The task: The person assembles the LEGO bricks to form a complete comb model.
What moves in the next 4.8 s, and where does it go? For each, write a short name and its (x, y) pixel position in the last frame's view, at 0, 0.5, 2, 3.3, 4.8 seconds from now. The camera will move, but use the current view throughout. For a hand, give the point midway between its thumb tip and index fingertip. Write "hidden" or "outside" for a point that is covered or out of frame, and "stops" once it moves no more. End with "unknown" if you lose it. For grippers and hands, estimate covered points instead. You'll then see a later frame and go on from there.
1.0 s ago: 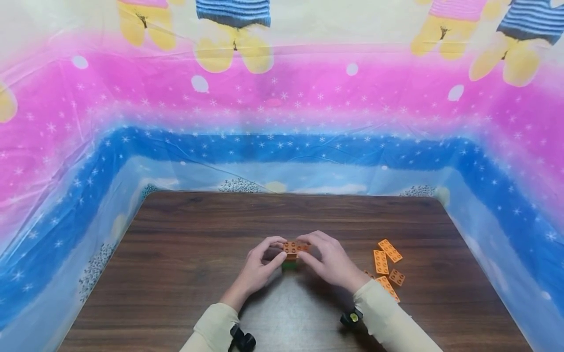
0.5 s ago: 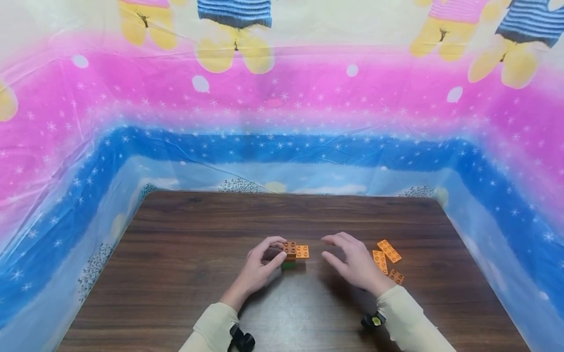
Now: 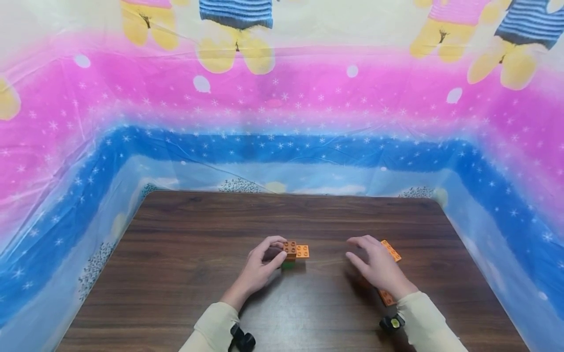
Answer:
long orange LEGO brick: (380, 261) (379, 261) (377, 259) (370, 249) (333, 239)
right hand: (338, 244) (362, 248) (369, 261) (360, 245) (323, 236)

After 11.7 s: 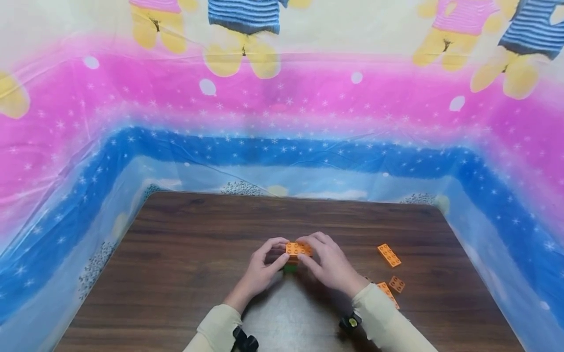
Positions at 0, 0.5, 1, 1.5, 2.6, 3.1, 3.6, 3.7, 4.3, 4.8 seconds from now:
right hand: (292, 245) (315, 243) (340, 249) (364, 254) (377, 273) (378, 275) (383, 279) (383, 279) (383, 275) (381, 268)

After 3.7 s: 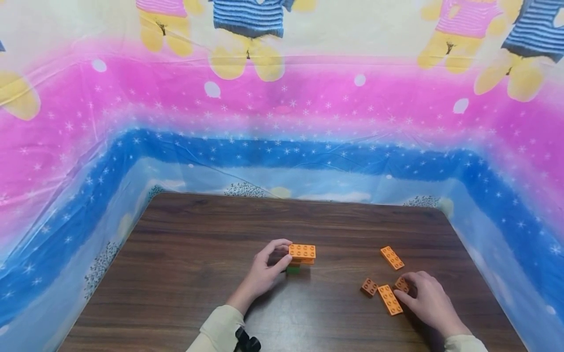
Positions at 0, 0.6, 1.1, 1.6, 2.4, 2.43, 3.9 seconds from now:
square brown LEGO brick: (403, 285) (403, 282) (401, 277) (397, 271) (376, 257) (375, 257) (337, 245)
right hand: (386, 281) (386, 277) (385, 271) (381, 265) (364, 254) (364, 254) (328, 243)

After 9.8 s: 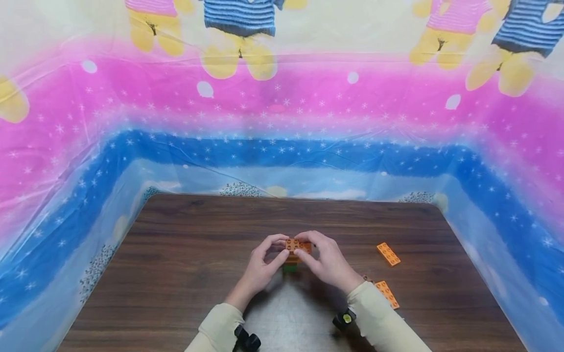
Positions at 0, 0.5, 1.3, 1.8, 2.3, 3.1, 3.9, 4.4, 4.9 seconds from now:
right hand: (289, 243) (289, 243) (311, 234) (335, 241) (359, 246) (375, 253) stops

